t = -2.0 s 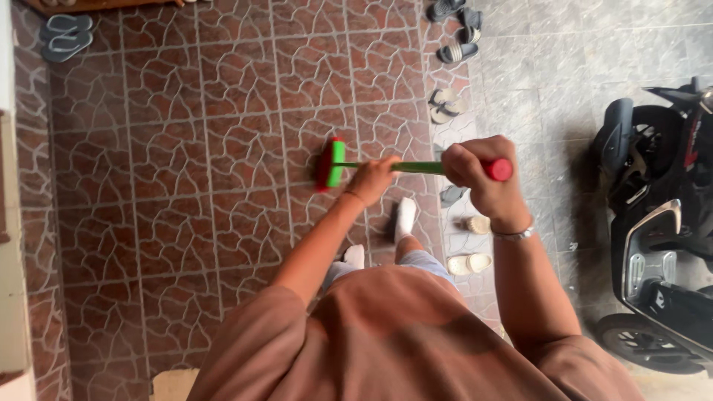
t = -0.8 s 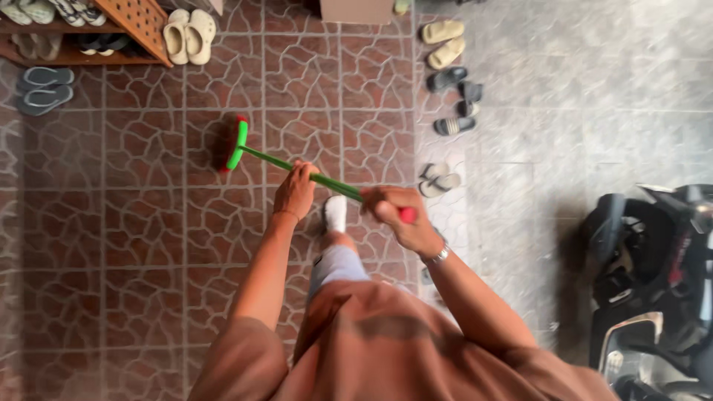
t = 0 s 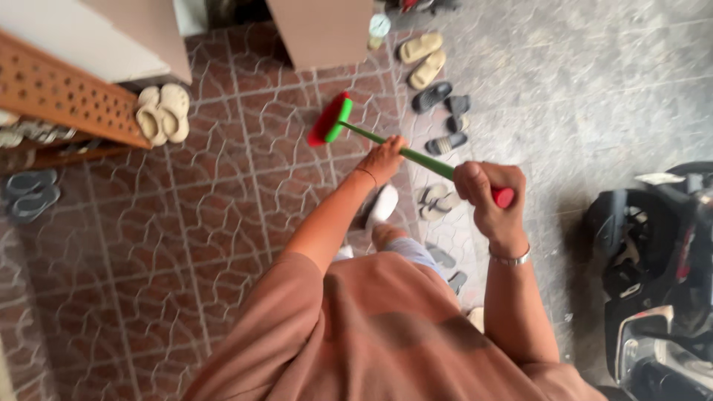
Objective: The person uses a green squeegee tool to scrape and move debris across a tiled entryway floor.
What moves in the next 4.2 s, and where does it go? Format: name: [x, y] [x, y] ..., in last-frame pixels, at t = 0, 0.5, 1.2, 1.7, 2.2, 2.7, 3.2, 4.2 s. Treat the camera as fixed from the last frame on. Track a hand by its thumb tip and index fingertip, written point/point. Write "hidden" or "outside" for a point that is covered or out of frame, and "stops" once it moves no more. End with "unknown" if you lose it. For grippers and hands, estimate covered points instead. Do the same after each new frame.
green broom with red bristles: [401, 150] [522, 37] [488, 4] [586, 26] [342, 192] [276, 217] [399, 206] [230, 224]
left hand: [404, 155]/[408, 147] [503, 69]/[498, 61] [465, 60]/[469, 50] [532, 99]/[540, 95] [314, 215]/[323, 214] [281, 219]/[293, 233] [391, 204]/[394, 209] [235, 210]/[230, 225]
right hand: [471, 163]/[472, 196] [701, 21]/[666, 81] outside outside [440, 157]/[423, 176] [171, 214]/[167, 218] [336, 199]/[334, 191] [119, 281]/[153, 258]

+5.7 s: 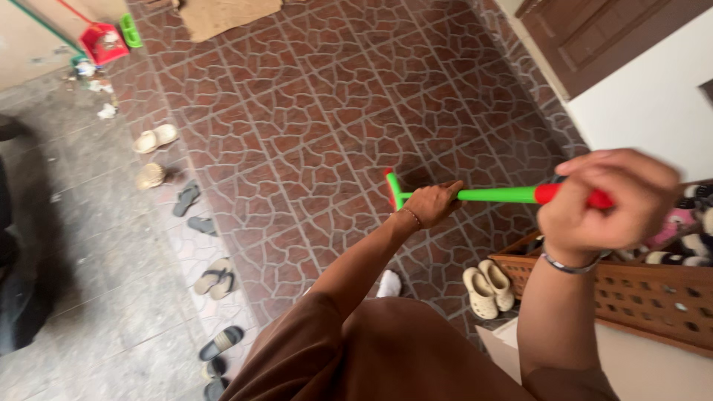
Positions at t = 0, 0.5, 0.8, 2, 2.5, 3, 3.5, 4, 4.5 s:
green broom with red bristles: [463, 195] [424, 185] [349, 199] outside outside outside outside outside outside
left hand: [461, 202]/[460, 188] [419, 197]/[416, 188] [357, 210]/[354, 208] outside [389, 28]/[383, 26] [310, 4]/[304, 4] outside outside outside
right hand: [603, 157]/[593, 166] [532, 139]/[519, 145] [452, 158]/[443, 158] outside outside outside outside outside outside

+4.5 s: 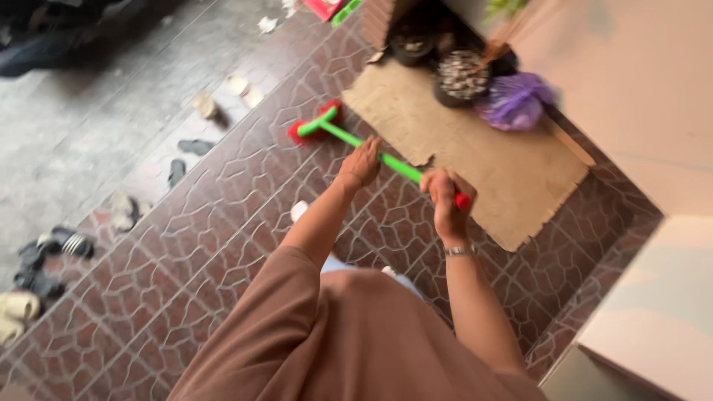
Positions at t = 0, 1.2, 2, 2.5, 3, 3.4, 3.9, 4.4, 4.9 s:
green broom with red bristles: [381, 157] [199, 140] [142, 92] [36, 254] [91, 388] outside outside outside outside
left hand: [378, 158]/[381, 138] [228, 165]/[216, 160] [182, 108]/[173, 105] [105, 242]/[93, 243] [147, 349]/[132, 370] [27, 310]/outside outside outside outside
right hand: [443, 174]/[437, 196] outside/[188, 14] [110, 49]/[136, 28] outside outside outside outside outside outside

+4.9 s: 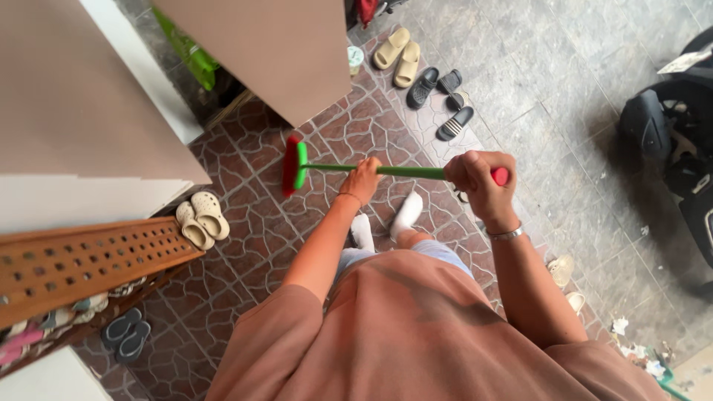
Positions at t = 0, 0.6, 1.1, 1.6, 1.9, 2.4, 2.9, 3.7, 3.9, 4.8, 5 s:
green broom with red bristles: [379, 170] [449, 77] [538, 72] [465, 168] [450, 188] [393, 323] outside outside [512, 372] outside outside
left hand: [381, 172]/[377, 167] [435, 104]/[439, 94] [502, 126]/[505, 114] [435, 192]/[449, 191] [436, 193]/[446, 192] [383, 301]/[391, 296] outside [456, 376]/[461, 385] [480, 337]/[483, 345] outside outside
right hand: [468, 152]/[475, 185] [460, 109]/[484, 130] outside [559, 139]/[523, 164] [452, 218]/[432, 235] outside outside outside outside outside outside

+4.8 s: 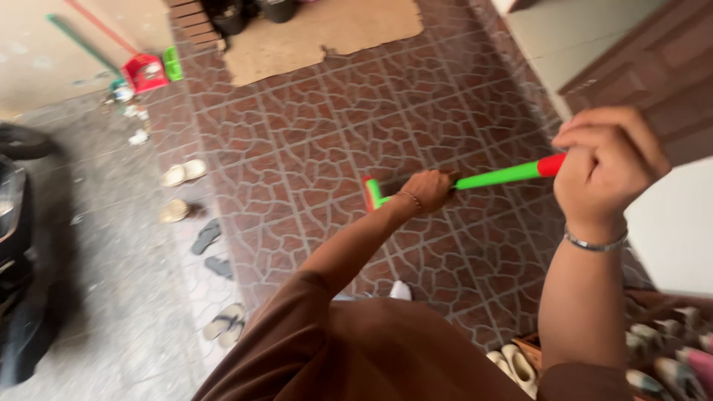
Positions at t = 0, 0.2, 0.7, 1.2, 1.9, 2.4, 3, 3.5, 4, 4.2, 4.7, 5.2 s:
green broom with red bristles: [459, 185] [530, 191] [490, 198] [352, 204] [442, 61] [524, 25] [417, 28] [258, 54] [183, 50] [220, 49] [274, 8] [259, 60]
left hand: [454, 190]/[456, 180] [517, 198]/[523, 184] [475, 212]/[474, 204] [356, 215]/[354, 209] [438, 101]/[439, 86] [514, 65]/[516, 51] [416, 61]/[412, 55] [264, 125]/[248, 112] [239, 128]/[206, 125] [252, 81]/[225, 75] [293, 49]/[286, 52] [276, 94]/[271, 93]
right hand: [580, 126]/[563, 142] [618, 161]/[609, 180] [612, 156]/[608, 165] [439, 174]/[433, 174] outside outside outside [307, 15]/[318, 26] [197, 13]/[205, 20] outside outside outside

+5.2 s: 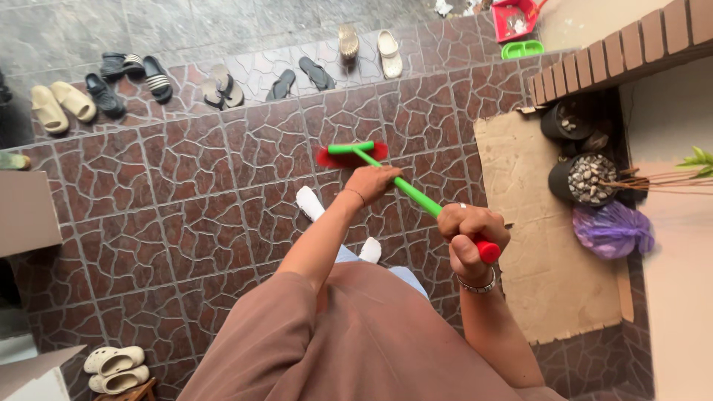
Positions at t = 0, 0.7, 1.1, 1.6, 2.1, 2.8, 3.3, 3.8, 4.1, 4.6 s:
green broom with red bristles: [399, 183] [231, 71] [133, 177] [163, 122] outside outside [188, 37] [233, 144] [241, 313] outside
left hand: [395, 184]/[396, 178] [278, 97]/[270, 85] [181, 183]/[170, 186] [209, 149]/[205, 146] [227, 31]/[223, 39] outside [239, 94]/[252, 82] [265, 147]/[276, 142] [280, 277]/[286, 274] outside
right hand: [456, 238]/[467, 237] [303, 18]/[326, 37] [132, 118]/[177, 142] [94, 31]/[150, 59] outside outside outside [129, 227]/[146, 247] outside outside

